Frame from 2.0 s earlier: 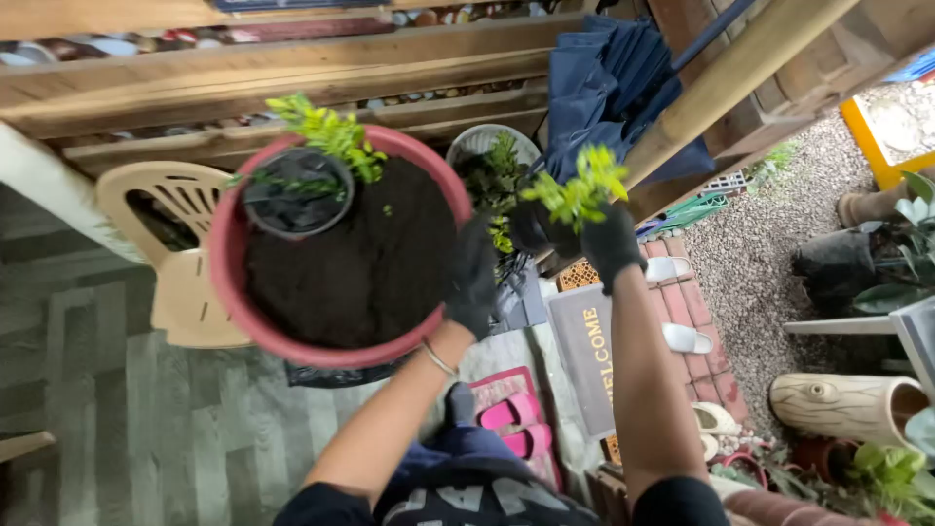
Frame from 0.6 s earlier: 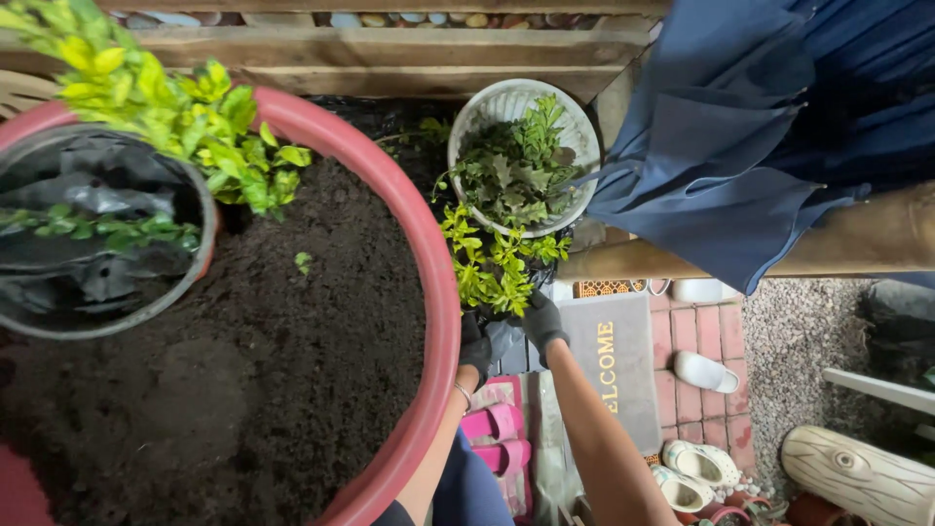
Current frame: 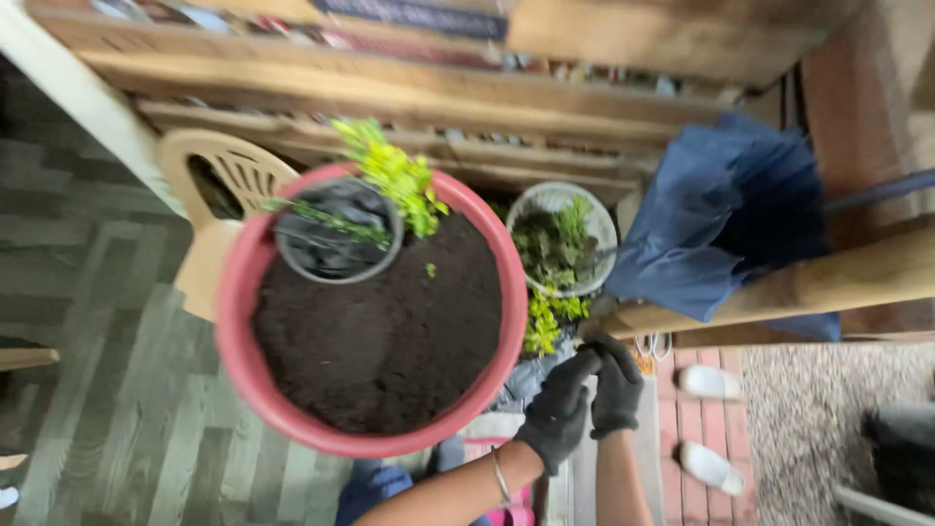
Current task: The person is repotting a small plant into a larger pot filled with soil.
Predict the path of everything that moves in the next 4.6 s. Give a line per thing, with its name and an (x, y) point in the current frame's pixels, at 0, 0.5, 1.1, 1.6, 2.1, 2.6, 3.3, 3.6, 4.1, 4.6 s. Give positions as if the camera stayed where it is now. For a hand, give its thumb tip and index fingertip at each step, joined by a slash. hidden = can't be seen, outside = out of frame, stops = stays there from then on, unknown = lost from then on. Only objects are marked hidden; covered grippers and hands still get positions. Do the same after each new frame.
thin dark green leafy sprig: (333, 222) (333, 222) (473, 258) (541, 227) hidden hidden hidden hidden hidden hidden
small black plastic nursery bag: (336, 237) (336, 237) (336, 237) (336, 237) (336, 237) (489, 273) (556, 362) (536, 388) (511, 369) (550, 393)
left hand: (577, 392)/(588, 356) (473, 343)/(484, 321) (472, 323)/(479, 304) (459, 322)/(466, 306) (474, 322)/(480, 312) (478, 326)/(482, 307) (502, 322)/(495, 297) (488, 323)/(491, 311) (465, 311)/(479, 311) (486, 315)/(495, 330)
right hand: (601, 351)/(598, 337) (508, 296)/(503, 284) (495, 270)/(492, 252) (513, 241)/(509, 234) (497, 242)/(502, 242) (485, 261)/(492, 261) (534, 329)/(533, 326) (528, 341)/(531, 339) (526, 363)/(540, 324) (543, 346)/(548, 334)

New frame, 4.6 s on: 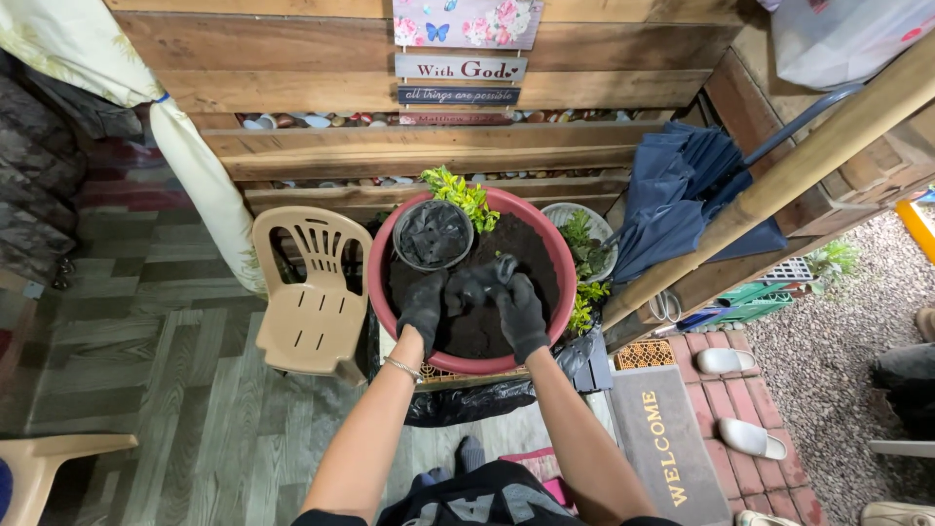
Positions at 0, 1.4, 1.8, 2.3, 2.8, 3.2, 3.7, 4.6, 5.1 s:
small black plastic nursery bag: (479, 283) (479, 293) (439, 263) (433, 251) (412, 234) (420, 260) (467, 282) (480, 289) (474, 289)
left hand: (442, 272)/(453, 286) (468, 295)/(476, 280) (423, 288)/(429, 276) (415, 289)/(419, 273) (374, 262)/(379, 246) (391, 287)/(397, 270) (432, 292)/(440, 279) (489, 290)/(483, 271) (460, 268)/(460, 260)
right hand: (499, 293)/(502, 281) (503, 276)/(506, 265) (497, 250)/(501, 235) (471, 283)/(468, 266) (418, 320)/(415, 308) (447, 337)/(449, 323) (478, 338)/(466, 317) (473, 277)/(471, 259) (480, 283)/(468, 271)

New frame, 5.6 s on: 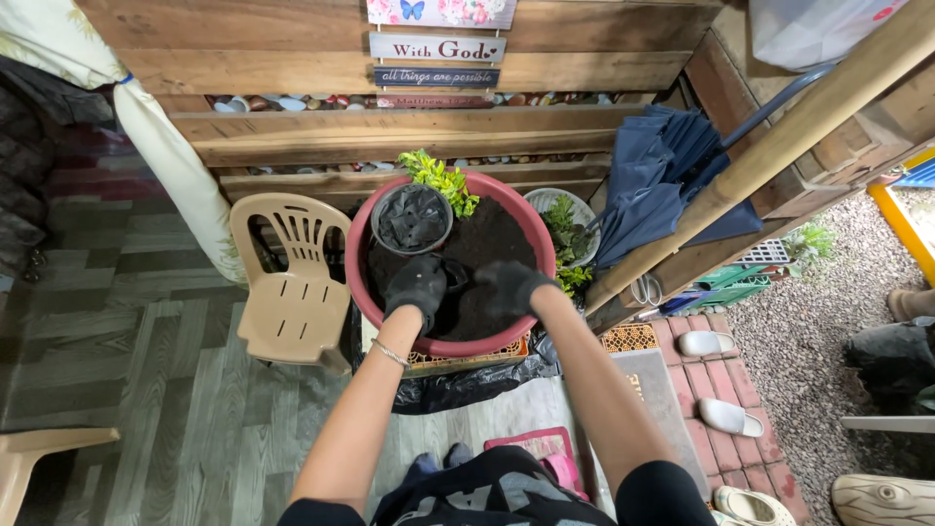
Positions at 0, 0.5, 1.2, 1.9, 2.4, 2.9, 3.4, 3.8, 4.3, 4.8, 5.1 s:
left hand: (441, 270)/(443, 264) (440, 270)/(440, 267) (431, 260)/(437, 254) (429, 267)/(432, 255) (441, 278)/(446, 261) (444, 279)/(446, 261) (441, 268)/(444, 263) (423, 288)/(425, 269) (442, 293)/(443, 290) (436, 287)/(439, 286) (423, 278)/(435, 280)
right hand: (488, 308)/(472, 271) (485, 280)/(480, 269) (457, 305)/(454, 297) (471, 310)/(467, 268) (481, 280)/(475, 268) (456, 282)/(445, 263) (451, 302)/(452, 282) (469, 258)/(462, 260) (473, 253)/(463, 251) (476, 258)/(460, 255) (475, 296)/(464, 282)

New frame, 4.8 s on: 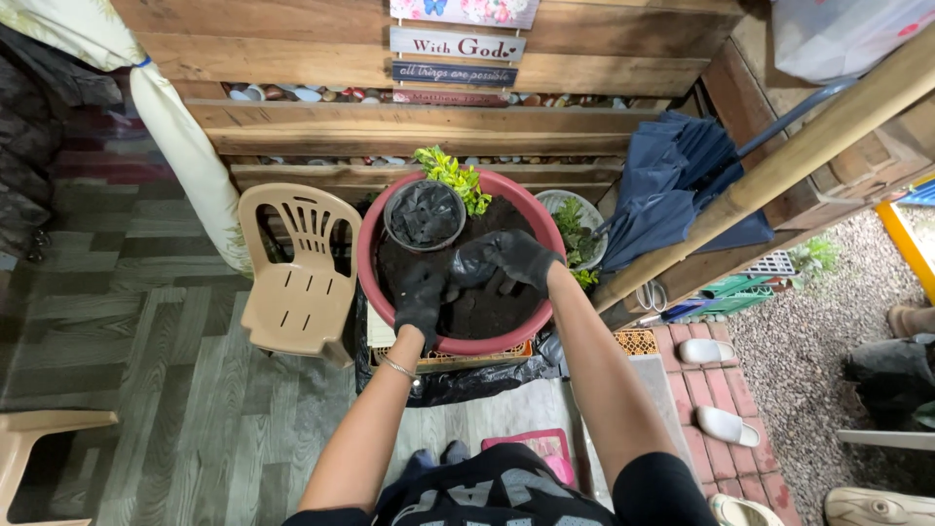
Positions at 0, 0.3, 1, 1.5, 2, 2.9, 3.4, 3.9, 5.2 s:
left hand: (443, 275)/(446, 274) (431, 266)/(442, 268) (430, 261)/(442, 253) (440, 279)/(438, 280) (432, 278)/(432, 258) (438, 286)/(443, 252) (435, 286)/(442, 252) (435, 281)/(442, 253) (434, 275)/(436, 246)
right hand: (485, 248)/(469, 244) (482, 286)/(472, 271) (483, 265)/(478, 257) (484, 280)/(471, 260) (482, 261)/(483, 252) (490, 243)/(486, 227) (485, 295)/(485, 289) (469, 251)/(461, 238) (462, 311)/(468, 293)

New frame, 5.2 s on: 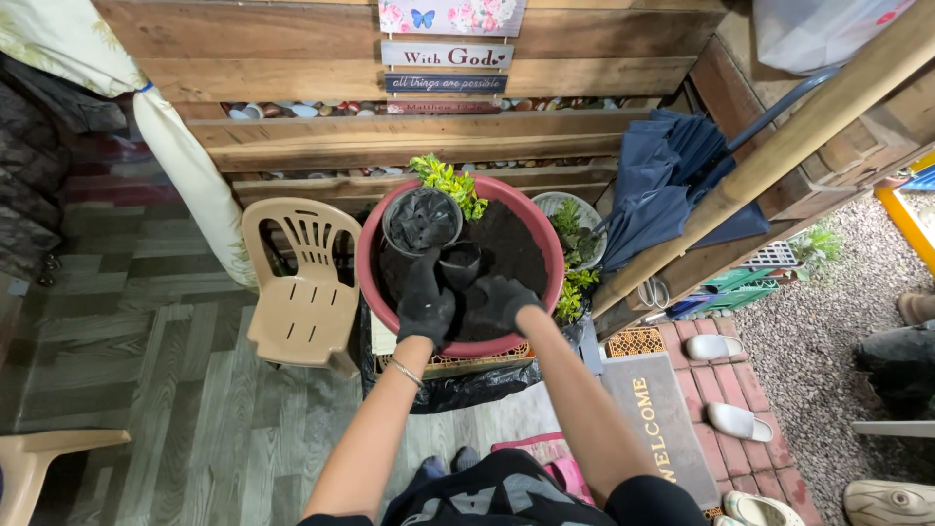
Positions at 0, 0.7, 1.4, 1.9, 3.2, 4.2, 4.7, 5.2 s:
left hand: (441, 279)/(441, 249) (445, 274)/(435, 235) (443, 286)/(420, 239) (439, 283)/(423, 238) (438, 284)/(426, 259) (438, 261)/(456, 257) (444, 261)/(472, 266) (447, 263)/(472, 267)
right hand: (471, 313)/(475, 295) (469, 244)/(464, 240) (493, 328)/(485, 297) (494, 283)/(489, 280) (479, 267)/(474, 257) (470, 266)/(467, 247) (467, 276)/(483, 238) (466, 292)/(492, 235)

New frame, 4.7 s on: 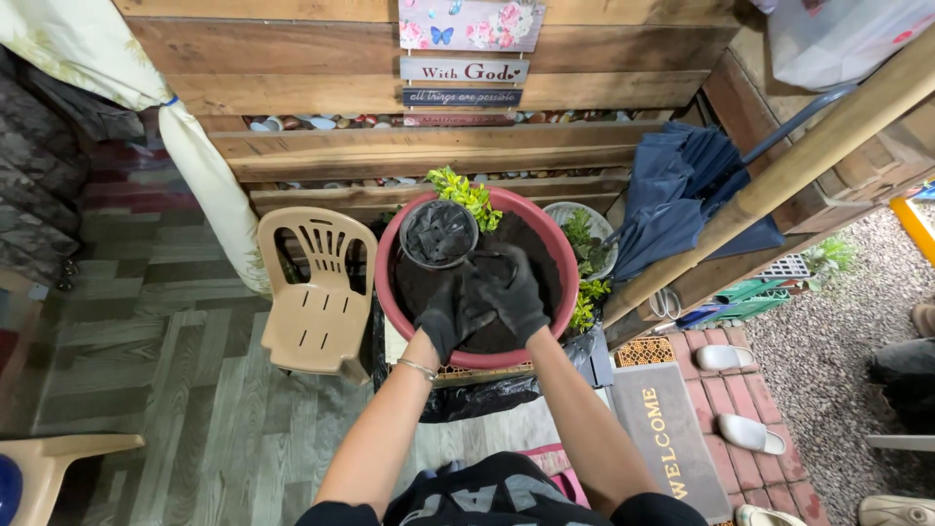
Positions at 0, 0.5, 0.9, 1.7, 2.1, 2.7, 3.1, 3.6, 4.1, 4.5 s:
small black plastic nursery bag: (485, 278) (479, 279) (510, 246) (463, 275) (460, 275) (467, 275) stops
left hand: (454, 270)/(482, 275) (457, 273)/(481, 276) (441, 264)/(474, 273) (439, 265)/(458, 257) (434, 264)/(462, 265) (442, 259)/(463, 260) (440, 259)/(470, 269) (440, 262)/(467, 274) (442, 258)/(464, 263) (441, 259)/(467, 261)
right hand: (478, 286)/(494, 248) (477, 301)/(502, 245) (483, 272)/(504, 249) (473, 308)/(485, 261) (484, 331)/(492, 304) (481, 261)/(461, 249) (502, 279)/(506, 251) (499, 288)/(500, 279) (487, 262)/(471, 238) (477, 297)/(472, 277)

